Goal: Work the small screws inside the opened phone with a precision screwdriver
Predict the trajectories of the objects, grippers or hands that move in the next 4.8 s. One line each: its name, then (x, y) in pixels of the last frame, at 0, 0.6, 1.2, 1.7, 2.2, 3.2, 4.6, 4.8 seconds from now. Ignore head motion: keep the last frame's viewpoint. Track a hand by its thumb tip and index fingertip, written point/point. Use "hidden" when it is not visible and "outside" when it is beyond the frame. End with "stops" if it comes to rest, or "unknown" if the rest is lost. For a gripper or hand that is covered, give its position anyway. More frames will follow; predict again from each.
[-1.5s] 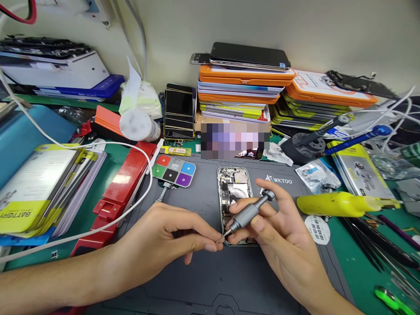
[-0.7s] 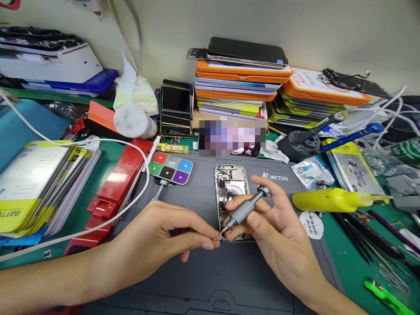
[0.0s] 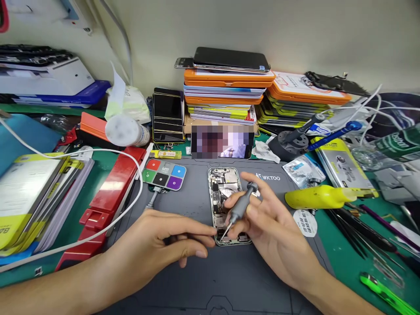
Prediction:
gray precision screwdriver: (240, 207) (240, 211) (230, 207) (225, 212) (225, 212) (230, 222) (237, 216) (238, 214)
left hand: (204, 242)/(217, 244) (210, 271)/(206, 274) (210, 267)/(197, 278) (209, 264)/(199, 265) (176, 201)/(186, 207) (210, 278)/(200, 286) (198, 234)/(209, 242) (202, 238)/(211, 241)
right hand: (247, 198)/(243, 174) (240, 214)/(247, 188) (230, 216)/(230, 189) (243, 224)/(227, 199) (243, 223)/(227, 200) (237, 224)/(226, 209) (240, 217)/(250, 184) (240, 215)/(249, 182)

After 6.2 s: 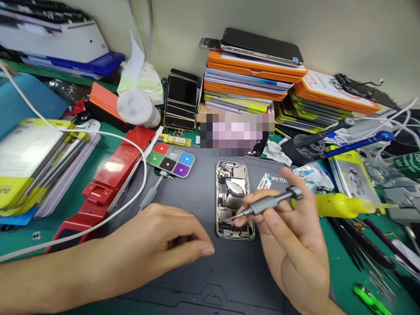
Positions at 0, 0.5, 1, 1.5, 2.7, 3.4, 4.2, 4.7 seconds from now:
gray precision screwdriver: (264, 206) (247, 207) (244, 206) (242, 206) (236, 210) (239, 214) (221, 223) (248, 212)
left hand: (211, 249)/(212, 257) (209, 273)/(195, 278) (210, 270)/(195, 278) (209, 271)/(195, 276) (207, 268)/(199, 278) (210, 268)/(201, 272) (200, 277)/(184, 272) (202, 270)/(190, 268)
right hand: (270, 206)/(283, 170) (238, 213)/(258, 184) (235, 213)/(250, 184) (241, 217)/(247, 185) (250, 224)/(241, 197) (241, 220)/(246, 195) (223, 229)/(228, 231) (255, 216)/(270, 186)

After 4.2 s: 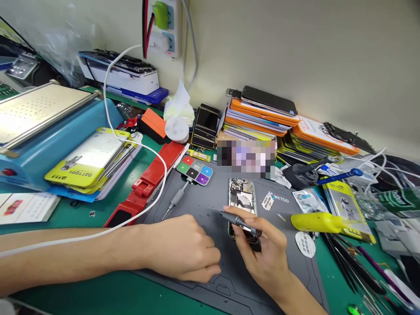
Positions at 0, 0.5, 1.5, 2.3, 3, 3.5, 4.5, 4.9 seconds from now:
gray precision screwdriver: (236, 220) (256, 214) (246, 221) (285, 229) (269, 235) (291, 251) (264, 256) (262, 259)
left hand: (213, 270)/(200, 264) (216, 263)/(205, 261) (216, 251)/(206, 252) (213, 264)/(201, 268) (241, 238)/(226, 252) (236, 263)/(237, 253) (231, 280)/(245, 263) (230, 282)/(248, 267)
right hand: (235, 228)/(244, 222) (261, 218)/(272, 196) (259, 219)/(254, 202) (302, 226)/(299, 204) (291, 235)/(278, 206) (313, 249)/(302, 218) (271, 257)/(272, 229) (273, 258)/(271, 229)

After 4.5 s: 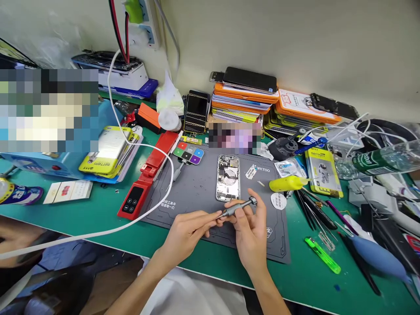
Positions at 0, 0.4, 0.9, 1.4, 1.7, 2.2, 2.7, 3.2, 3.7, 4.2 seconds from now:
gray precision screwdriver: (236, 207) (235, 209) (235, 210) (249, 207) (254, 197) (232, 195) (229, 194) (225, 194) (227, 194) (227, 197)
left hand: (212, 222)/(223, 212) (212, 223)/(224, 214) (215, 225)/(227, 217) (218, 226)/(227, 222) (234, 274)/(243, 247) (230, 265)/(245, 247) (231, 265)/(247, 246) (231, 266)/(246, 247) (236, 267)/(238, 250) (202, 174)/(201, 173)
right hand: (239, 207)/(246, 190) (240, 207)/(245, 191) (240, 206)/(244, 190) (257, 205)/(264, 188) (251, 202)/(272, 187) (231, 200)/(237, 186) (230, 200)/(234, 184) (231, 207)/(229, 187) (234, 203)/(230, 186) (227, 202)/(230, 189)

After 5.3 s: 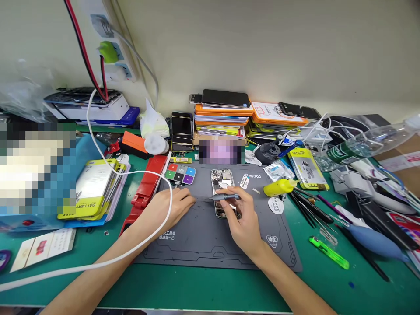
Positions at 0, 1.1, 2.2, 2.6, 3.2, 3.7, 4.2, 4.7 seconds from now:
gray precision screwdriver: (221, 197) (221, 197) (242, 223) (239, 226) (237, 228) (235, 226) stops
left hand: (191, 201)/(193, 202) (191, 207)/(193, 195) (211, 233)/(213, 236) (212, 236)/(217, 239) (209, 238)/(215, 241) (211, 239)/(216, 240) (211, 238)/(217, 240) (212, 241)/(220, 241)
right hand: (225, 201)/(228, 188) (224, 200)/(226, 185) (249, 222)/(254, 199) (243, 226)/(251, 205) (241, 230)/(250, 207) (239, 225)/(246, 206) (239, 225)/(244, 205) (237, 222)/(239, 202)

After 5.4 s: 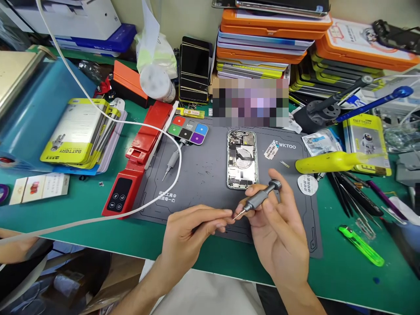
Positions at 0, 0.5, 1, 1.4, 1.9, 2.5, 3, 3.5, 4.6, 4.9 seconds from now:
gray precision screwdriver: (258, 199) (260, 185) (253, 183) (253, 186) (246, 192) (262, 201) (265, 197) (295, 193) (306, 186) (299, 193)
left hand: (221, 218)/(233, 214) (231, 222)/(240, 225) (233, 223)/(242, 224) (234, 220)/(243, 220) (195, 160)/(198, 162) unknown
right hand: (266, 195)/(269, 171) (255, 188)/(270, 166) (248, 189)/(259, 164) (261, 201)/(260, 177) (251, 198)/(252, 186) (258, 202)/(269, 182) (259, 203)/(270, 178) (284, 200)/(310, 170) (311, 188)/(340, 156) (306, 194)/(337, 162)

